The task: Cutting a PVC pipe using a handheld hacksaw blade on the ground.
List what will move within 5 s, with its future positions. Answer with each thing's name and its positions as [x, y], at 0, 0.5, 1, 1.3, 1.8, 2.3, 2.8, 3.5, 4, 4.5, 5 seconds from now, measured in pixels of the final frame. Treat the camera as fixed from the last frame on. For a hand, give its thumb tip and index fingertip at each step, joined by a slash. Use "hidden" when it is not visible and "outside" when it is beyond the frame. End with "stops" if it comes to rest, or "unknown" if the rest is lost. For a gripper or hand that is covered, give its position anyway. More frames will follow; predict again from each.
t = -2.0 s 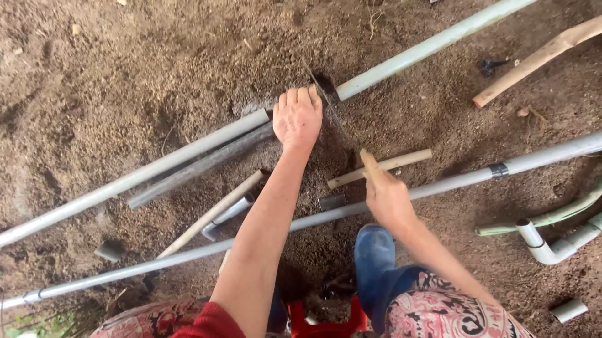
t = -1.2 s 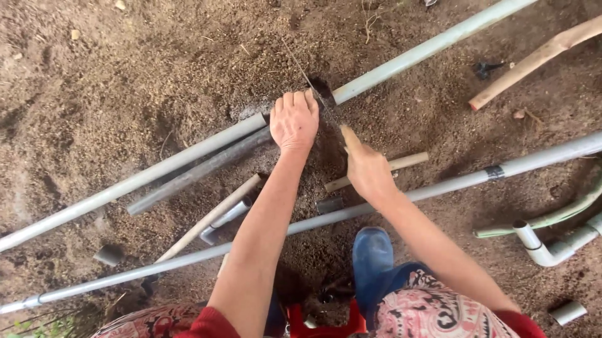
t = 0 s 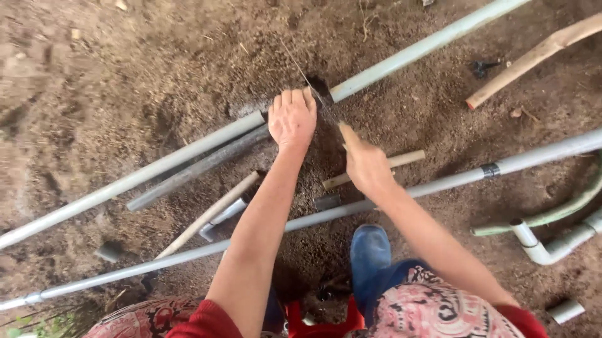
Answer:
hacksaw blade: [317, 95] [334, 123] [335, 125] [320, 98] [328, 112] [333, 120] [331, 118] [335, 124] [338, 130] [344, 133] [327, 117]
left hand: [308, 91]/[300, 101] [308, 90]/[301, 100] [308, 91]/[301, 101] [309, 90]/[301, 100] [309, 89]/[302, 101] [309, 88]/[303, 101] [309, 89]/[301, 101] [309, 89]/[302, 99] [307, 119]/[303, 105] stops
right hand: [350, 146]/[340, 125] [365, 174]/[356, 150] [367, 180]/[357, 158] [351, 150]/[342, 129] [355, 164]/[345, 138] [364, 176]/[353, 153] [360, 173]/[351, 149] [367, 180]/[356, 157] [369, 185]/[360, 160] [375, 189]/[367, 164] [354, 167]/[344, 143]

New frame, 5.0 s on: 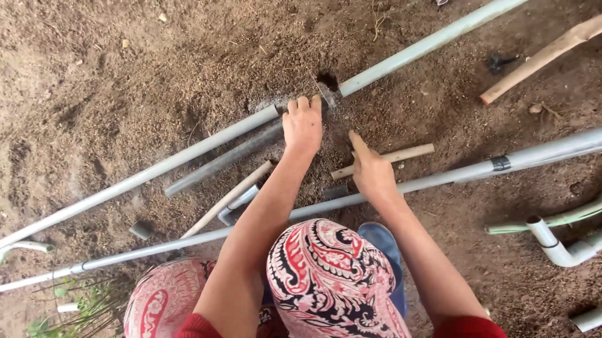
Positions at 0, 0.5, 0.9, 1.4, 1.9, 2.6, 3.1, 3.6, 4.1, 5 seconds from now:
hacksaw blade: [334, 107] [450, 137] [354, 120] [347, 125] [348, 126] [338, 113] stops
left hand: [314, 113]/[315, 99] [300, 114]/[312, 89] [303, 116]/[307, 95] [312, 115]/[311, 101] [313, 111]/[316, 99] [312, 114]/[315, 98] [313, 113]/[315, 100] [313, 110]/[315, 98] [313, 112]/[315, 99] [312, 116]/[315, 101]
right hand: [360, 155]/[350, 132] [440, 174]/[460, 150] [378, 189]/[379, 165] [370, 186]/[368, 164] [370, 185]/[367, 164] [367, 170]/[359, 146] [360, 160]/[353, 135] [359, 161]/[352, 134] [363, 166]/[356, 141] [364, 168]/[356, 143]

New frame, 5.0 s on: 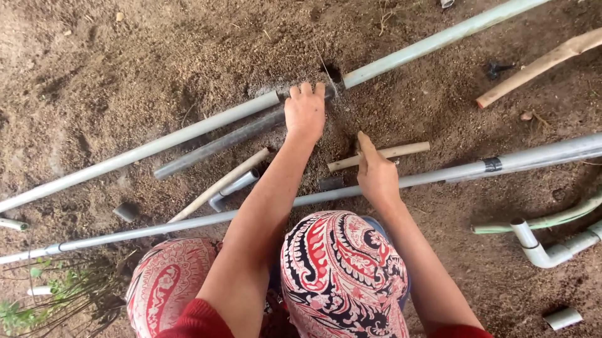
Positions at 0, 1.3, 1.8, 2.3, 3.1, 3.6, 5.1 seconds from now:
right hand: [363, 160]/[357, 135] [362, 152]/[357, 128] [360, 145]/[356, 124] [355, 141]/[349, 118] [357, 143]/[352, 120] [357, 153]/[352, 129] [362, 163]/[361, 140]

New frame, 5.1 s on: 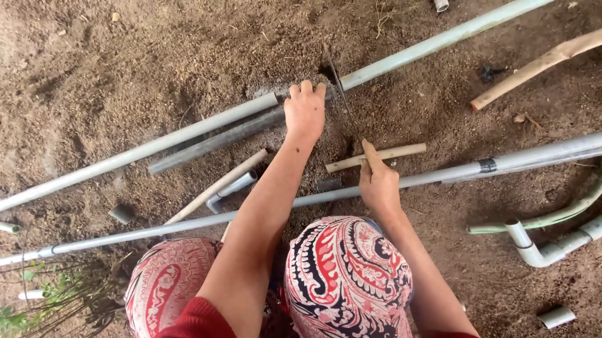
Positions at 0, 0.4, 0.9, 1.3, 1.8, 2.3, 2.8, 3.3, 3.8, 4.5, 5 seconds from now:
hacksaw blade: [346, 105] [343, 107] [343, 107] [344, 98] [324, 64] [347, 110] [345, 114] [343, 113] [341, 107] [337, 100] [337, 100]
right hand: [362, 164]/[361, 141] [359, 169]/[357, 146] [360, 168]/[357, 145] [363, 152]/[357, 131] [323, 129]/[314, 105] [362, 174]/[361, 151] [363, 175]/[359, 153] [359, 171]/[356, 151] [359, 165]/[356, 144] [358, 153]/[353, 131] [357, 154]/[352, 132]

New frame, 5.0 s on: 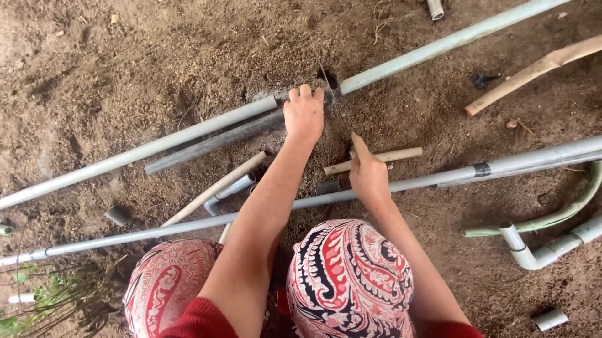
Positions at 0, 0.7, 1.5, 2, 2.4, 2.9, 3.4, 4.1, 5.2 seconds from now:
right hand: [356, 157]/[351, 135] [357, 169]/[354, 144] [355, 161]/[352, 137] [354, 161]/[349, 136] [354, 149]/[350, 128] [360, 168]/[355, 143] [355, 162]/[349, 138] [357, 166]/[351, 142] [357, 166]/[352, 142]

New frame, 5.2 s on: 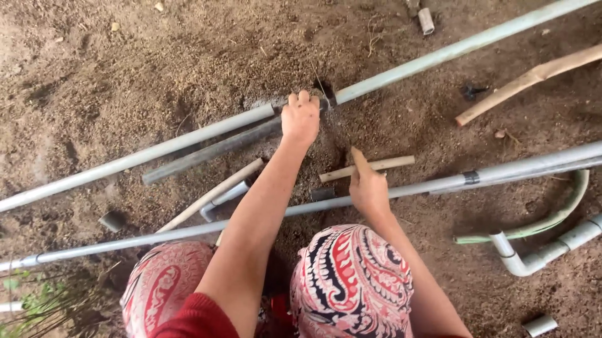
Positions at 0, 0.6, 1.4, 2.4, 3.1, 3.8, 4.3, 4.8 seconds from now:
hacksaw blade: [337, 118] [334, 115] [336, 117] [436, 120] outside [302, 124] [318, 140] [304, 144]
dark gray PVC pipe: [236, 142] [237, 148] [237, 152] [218, 158] [187, 145] [198, 155] stops
left hand: [313, 118]/[310, 107] [316, 118]/[310, 105] [316, 120]/[310, 105] [302, 116]/[306, 93] [282, 128]/[286, 118] [288, 138]/[286, 117] [276, 120]/[271, 113] [295, 131]/[284, 114]
right hand: [356, 173]/[350, 149] [353, 166]/[349, 143] [355, 167]/[353, 144] [438, 186]/[440, 154] outside [320, 176]/[325, 161] [332, 180]/[334, 165] [317, 187]/[317, 166]

